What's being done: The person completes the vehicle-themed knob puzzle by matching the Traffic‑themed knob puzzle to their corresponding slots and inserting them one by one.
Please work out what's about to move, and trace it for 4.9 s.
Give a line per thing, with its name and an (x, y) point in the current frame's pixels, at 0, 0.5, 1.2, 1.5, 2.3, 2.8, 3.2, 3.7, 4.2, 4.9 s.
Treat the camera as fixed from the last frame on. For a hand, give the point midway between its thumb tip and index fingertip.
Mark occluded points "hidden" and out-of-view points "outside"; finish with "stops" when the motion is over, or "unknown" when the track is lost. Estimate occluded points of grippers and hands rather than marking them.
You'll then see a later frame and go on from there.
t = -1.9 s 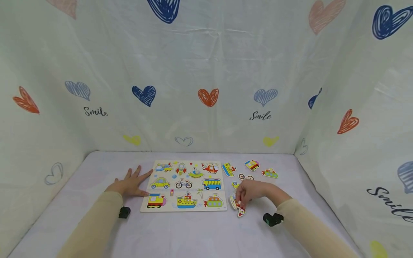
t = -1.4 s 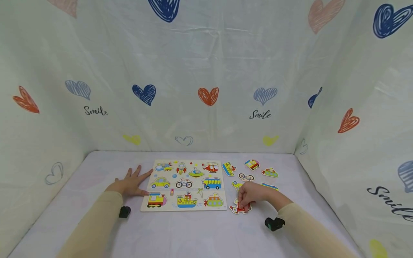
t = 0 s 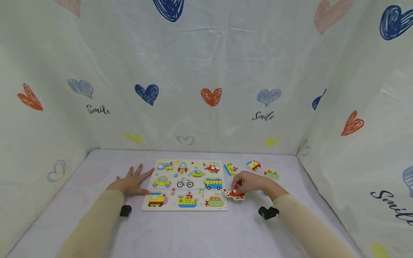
red helicopter puzzle piece: (236, 194) (225, 178) (214, 168) stops
right hand: (232, 194) (221, 177) (214, 166) (210, 166) (208, 168) (208, 168) (208, 168) (208, 169) (212, 169) (229, 174)

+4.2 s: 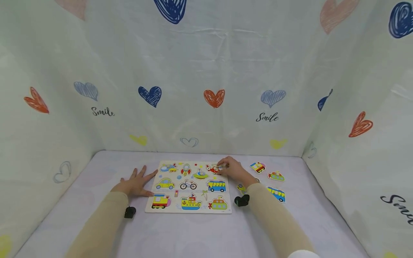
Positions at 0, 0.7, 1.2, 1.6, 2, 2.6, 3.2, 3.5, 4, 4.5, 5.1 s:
yellow car puzzle piece: (241, 188) (241, 188) (241, 188) (245, 190) (245, 190) (244, 190) (242, 190) (238, 192) (226, 194) (212, 191) (196, 186)
right hand: (215, 171) (232, 176) (240, 186) (243, 192) (243, 194) (244, 193) (239, 191) (235, 192) (224, 192) (212, 193) (194, 188)

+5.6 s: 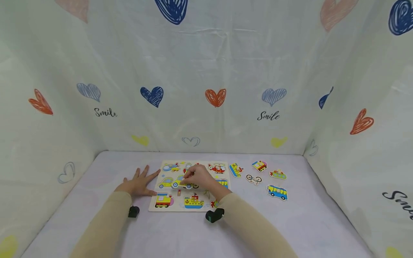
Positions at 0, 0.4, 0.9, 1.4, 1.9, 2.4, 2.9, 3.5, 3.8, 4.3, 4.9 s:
yellow car puzzle piece: (183, 183) (175, 181) (168, 183) stops
right hand: (179, 183) (170, 181) (165, 182) (163, 183) (163, 183) (163, 184) (164, 186) (166, 185) (171, 181) (182, 179) (209, 178)

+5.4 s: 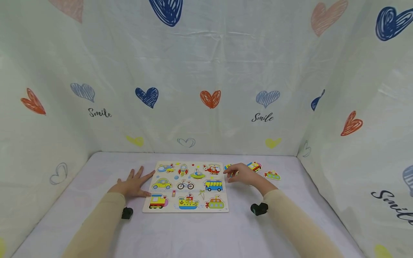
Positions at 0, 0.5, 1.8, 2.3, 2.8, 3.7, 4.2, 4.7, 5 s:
bicycle puzzle piece: (248, 180) (248, 180) (248, 180) (243, 178) (234, 178) (221, 183) (206, 181) (193, 181) (188, 181)
right hand: (224, 179) (240, 180) (249, 184) (244, 183) (234, 183) (219, 184) (205, 183) (192, 183) (186, 183)

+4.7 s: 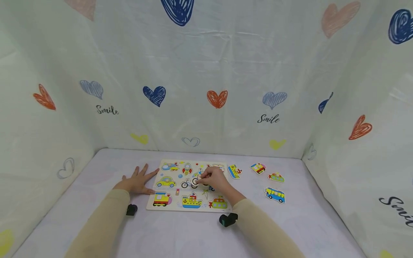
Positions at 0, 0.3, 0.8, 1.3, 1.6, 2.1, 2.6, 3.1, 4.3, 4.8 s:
bicycle puzzle piece: (197, 180) (192, 180) (189, 181) stops
right hand: (196, 182) (190, 182) (186, 182) (186, 182) (186, 183) (185, 184) (184, 185) (185, 185) (231, 176) (250, 183)

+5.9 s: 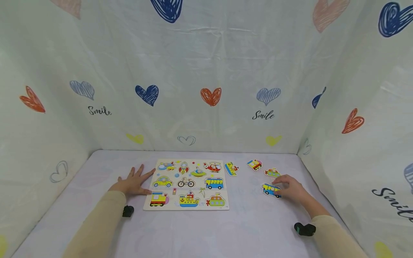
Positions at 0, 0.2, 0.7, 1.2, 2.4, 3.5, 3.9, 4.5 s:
blue and yellow bus puzzle piece: (272, 191) (272, 191) (271, 191) (257, 185) (217, 185) stops
right hand: (272, 191) (272, 192) (272, 191) (257, 185) (217, 185) (213, 185) stops

